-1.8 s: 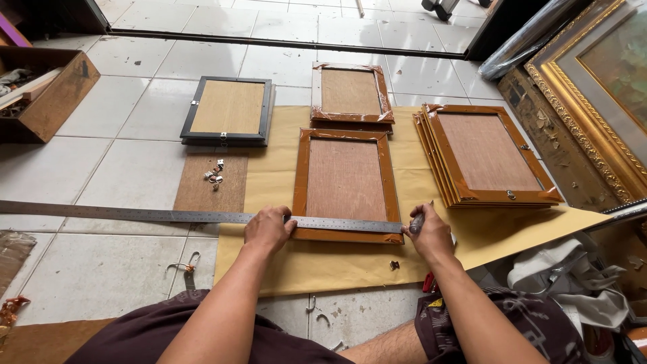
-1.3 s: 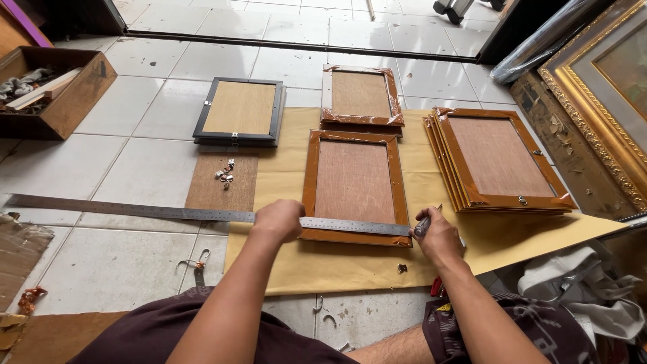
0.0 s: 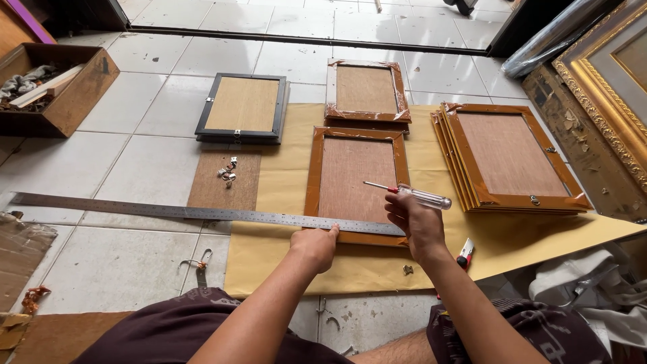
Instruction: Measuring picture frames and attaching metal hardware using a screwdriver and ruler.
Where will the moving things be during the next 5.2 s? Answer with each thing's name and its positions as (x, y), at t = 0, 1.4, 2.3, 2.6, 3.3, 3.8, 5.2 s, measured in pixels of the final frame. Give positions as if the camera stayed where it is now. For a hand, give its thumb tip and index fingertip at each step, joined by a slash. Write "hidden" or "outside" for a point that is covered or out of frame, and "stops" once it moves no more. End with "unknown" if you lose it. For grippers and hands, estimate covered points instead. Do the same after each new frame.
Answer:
long steel ruler: (212, 213) (212, 215) (212, 213) (215, 214) (206, 215) (210, 222) (212, 240)
clear-handled screwdriver: (409, 193) (392, 215) (387, 215) (386, 214) (399, 225) (406, 219) (419, 236)
left hand: (324, 249)/(332, 226) (323, 251)/(332, 226) (324, 251)/(332, 226) (325, 251)/(333, 225) (314, 234)/(320, 213) (308, 235)/(315, 232) (353, 220)/(345, 231)
right hand: (400, 195)/(396, 188) (373, 221)/(376, 226) (366, 220)/(372, 229) (363, 218)/(366, 230) (389, 212)/(385, 211) (397, 205)/(393, 205) (393, 244)/(405, 236)

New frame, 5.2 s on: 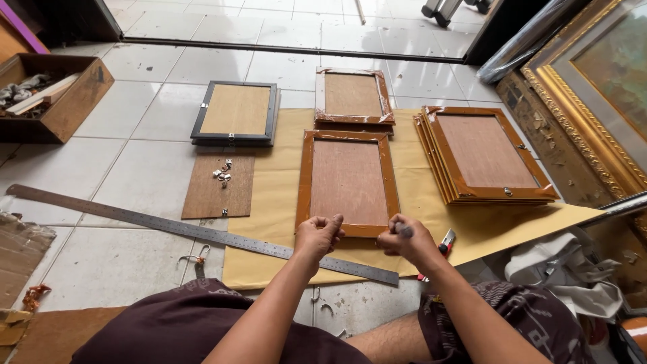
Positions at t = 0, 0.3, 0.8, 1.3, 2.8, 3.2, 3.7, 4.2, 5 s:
clear-handled screwdriver: (402, 230) (395, 220) (386, 219) (389, 220) (415, 196) (384, 194) (373, 201) (371, 203) (365, 202)
small metal frame hanger: hidden (362, 224) (355, 216) (354, 214) hidden (348, 228) (347, 233) stops
left hand: (341, 216)/(334, 228) (347, 226)/(339, 226) (343, 214)/(342, 210) (355, 222)/(350, 217) (344, 222)/(342, 222) (347, 235)/(346, 230) stops
right hand: (379, 238)/(390, 231) (364, 225)/(381, 219) (357, 218)/(374, 214) (354, 215)/(371, 211) (395, 179)/(385, 186) (367, 192)/(376, 194) (362, 198)/(370, 204) (362, 201)/(368, 207) (355, 197)/(368, 201)

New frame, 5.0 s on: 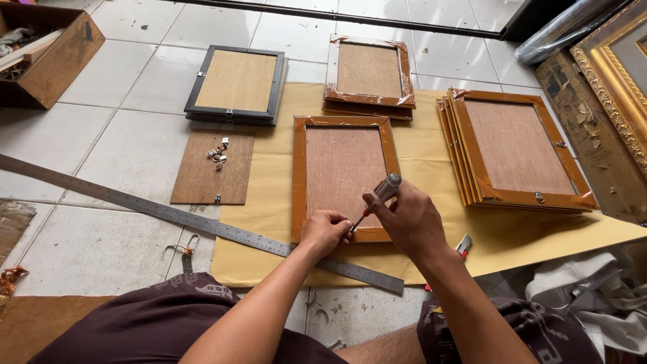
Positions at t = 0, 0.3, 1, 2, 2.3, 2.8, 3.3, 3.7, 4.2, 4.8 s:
clear-handled screwdriver: (377, 200) (375, 199) (380, 201) (371, 205) (361, 218) (370, 218) (363, 221) (374, 218) (374, 211) (360, 217)
left hand: (349, 226)/(354, 226) (349, 227)/(352, 225) (350, 228)/(355, 226) (350, 224)/(355, 223) (347, 226)/(347, 225) (345, 251)/(346, 228) (342, 265)/(345, 230) (345, 266)/(350, 232) (345, 268)/(352, 237) (346, 274)/(349, 234)
right hand: (365, 194)/(381, 198) (369, 194)/(386, 180) (381, 189)/(386, 170) (381, 203)/(369, 204) (361, 208)/(367, 212) (383, 209)/(366, 212) (350, 213)/(381, 206) (382, 209)/(369, 209) (391, 211)/(364, 197) (354, 205)/(371, 202)

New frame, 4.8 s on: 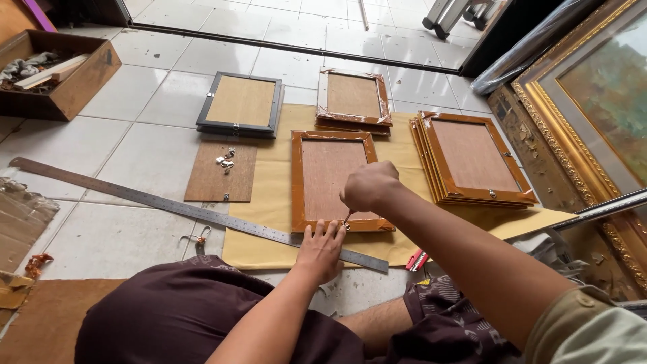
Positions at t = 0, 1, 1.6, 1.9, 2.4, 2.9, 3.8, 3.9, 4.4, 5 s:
left hand: (339, 264)/(341, 229) (345, 266)/(344, 230) (350, 267)/(345, 231) (352, 268)/(345, 230) (348, 266)/(345, 229) (350, 269)/(345, 231) (347, 268)/(347, 231) (347, 267)/(347, 231) (351, 275)/(346, 231) (355, 273)/(346, 232)
right hand: (346, 199)/(360, 198) (374, 200)/(347, 190) (358, 203)/(369, 197) (368, 199)/(354, 212) (352, 206)/(366, 193) (353, 195)/(366, 204) (355, 195)/(370, 199) (361, 195)/(378, 193) (362, 198)/(370, 202) (367, 204)/(355, 212)

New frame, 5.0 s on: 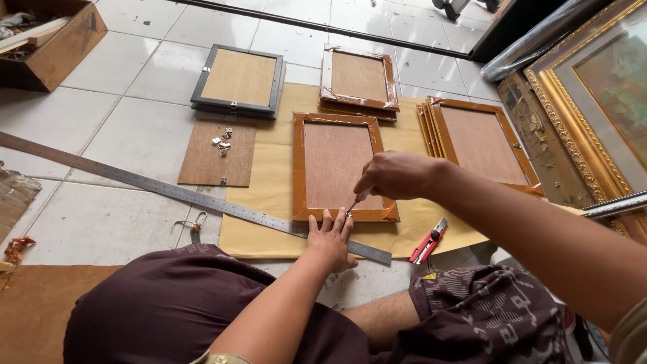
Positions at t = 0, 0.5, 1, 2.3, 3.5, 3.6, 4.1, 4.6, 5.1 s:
right hand: (372, 192)/(360, 200) (381, 192)/(366, 177) (366, 180)/(384, 187) (360, 199)/(354, 205) (372, 184)/(347, 174) (372, 185)/(356, 195) (361, 187)/(377, 175) (355, 176)/(362, 182) (381, 190)/(364, 197)

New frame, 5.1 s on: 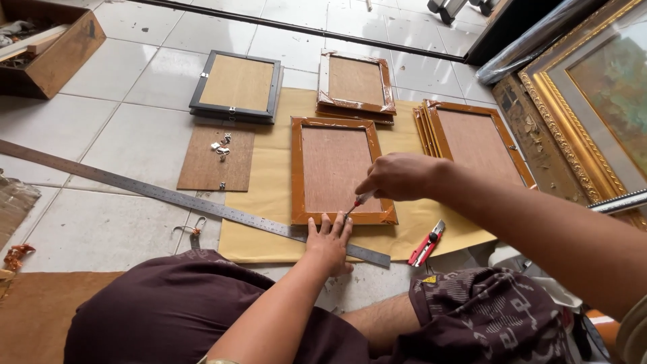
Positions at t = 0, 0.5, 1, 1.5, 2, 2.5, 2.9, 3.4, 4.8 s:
right hand: (377, 194)/(360, 201) (353, 185)/(368, 185) (350, 194)/(345, 198) (384, 189)/(366, 189) (357, 188)/(361, 192) (356, 193)/(346, 196) (366, 196)/(359, 179) (353, 188)/(363, 187) (364, 197)/(358, 203)

